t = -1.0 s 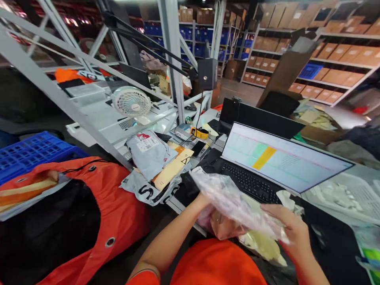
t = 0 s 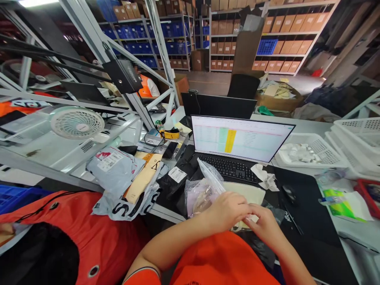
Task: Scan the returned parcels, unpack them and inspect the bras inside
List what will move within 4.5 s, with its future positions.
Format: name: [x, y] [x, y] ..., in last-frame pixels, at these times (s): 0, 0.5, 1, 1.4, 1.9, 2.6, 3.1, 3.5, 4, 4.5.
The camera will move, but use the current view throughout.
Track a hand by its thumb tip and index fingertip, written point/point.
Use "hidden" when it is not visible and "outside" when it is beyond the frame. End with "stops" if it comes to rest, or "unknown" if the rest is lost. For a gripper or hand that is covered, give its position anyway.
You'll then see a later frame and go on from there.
clear plastic zip bag: [207, 192] [228, 205] [227, 203] [229, 206] [228, 202] [226, 203] [226, 201] stops
beige bra: [203, 202] [205, 206] [207, 211] [211, 213] hidden hidden hidden hidden hidden hidden
lilac bra: [194, 196] [208, 201] [221, 205] [210, 189] [214, 188] stops
black computer mouse: [289, 194] [289, 194] [289, 194] [289, 194] [289, 194] [289, 194] [289, 194] [280, 185] [288, 193] [287, 192]
left hand: [250, 216]/[249, 214] [232, 199]/[229, 198] [195, 191]/[197, 191] [211, 200]/[213, 200] [207, 202]/[209, 206] [209, 204]/[210, 207] [208, 204]/[210, 207] [205, 204]/[210, 206] [205, 201]/[204, 198] [203, 197]/[203, 199]
right hand: [242, 215]/[239, 216] [258, 214]/[256, 216] [262, 206]/[260, 210] [265, 191]/[262, 193] [243, 181]/[241, 177] [234, 168]/[234, 165] [244, 173]/[243, 170] [278, 185]/[282, 181] [286, 196]/[287, 189] [286, 196]/[287, 190]

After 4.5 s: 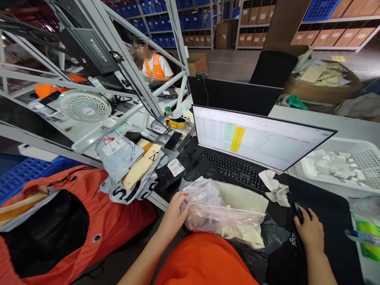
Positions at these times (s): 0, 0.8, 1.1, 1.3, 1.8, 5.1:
clear plastic zip bag: [214, 211] [216, 212] [214, 212] [213, 215] [218, 219] [201, 212]
lilac bra: [203, 195] [204, 191] [203, 191] [201, 191] [204, 193] [230, 198]
black computer mouse: [300, 213] [300, 209] [300, 209] [287, 194] [299, 212] [300, 217]
left hand: [188, 204]/[188, 206] [188, 203]/[199, 203] [187, 207]/[198, 203] [186, 209]/[197, 202] [192, 210]/[206, 205] [181, 216]/[181, 219]
right hand: [297, 215]/[300, 207] [238, 175]/[237, 168] [241, 173]/[241, 166] [275, 189]/[282, 184] [295, 211]/[297, 203] [243, 207]/[243, 203]

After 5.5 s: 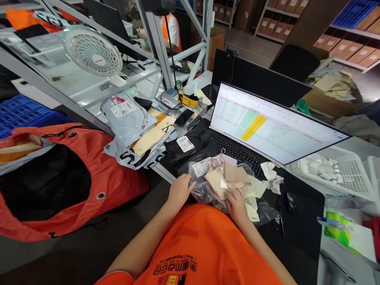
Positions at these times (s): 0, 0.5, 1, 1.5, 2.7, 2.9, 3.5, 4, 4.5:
clear plastic zip bag: [202, 180] [201, 164] stops
beige bra: [227, 179] [219, 183] [215, 183] [202, 180] [187, 183] [189, 183] [188, 185] [192, 178] [194, 176]
lilac bra: [229, 162] [229, 162] [229, 162] [229, 178] [234, 176] [237, 175] [245, 169] [225, 175] [223, 180]
left hand: [194, 183]/[192, 183] [202, 185]/[204, 181] [195, 191]/[199, 188] [182, 185]/[180, 186] [175, 185]/[162, 177] [177, 184]/[164, 174] [188, 190]/[183, 175] [186, 185]/[187, 176] [187, 186]/[184, 177]
right hand: [227, 199]/[223, 197] [219, 194]/[216, 186] [223, 191]/[221, 177] [233, 178]/[229, 176] [260, 161]/[259, 165] [270, 162]/[269, 166] [280, 164]/[278, 157] [230, 196]/[220, 191] [228, 202]/[221, 199]

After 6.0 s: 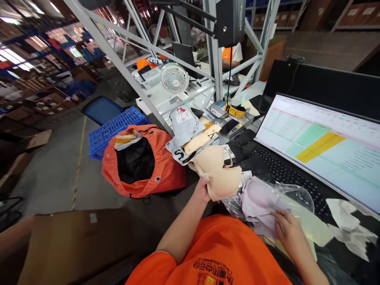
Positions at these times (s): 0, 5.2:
lilac bra: [261, 204] [247, 174]
right hand: [275, 221]/[269, 213] [259, 179]/[256, 189]

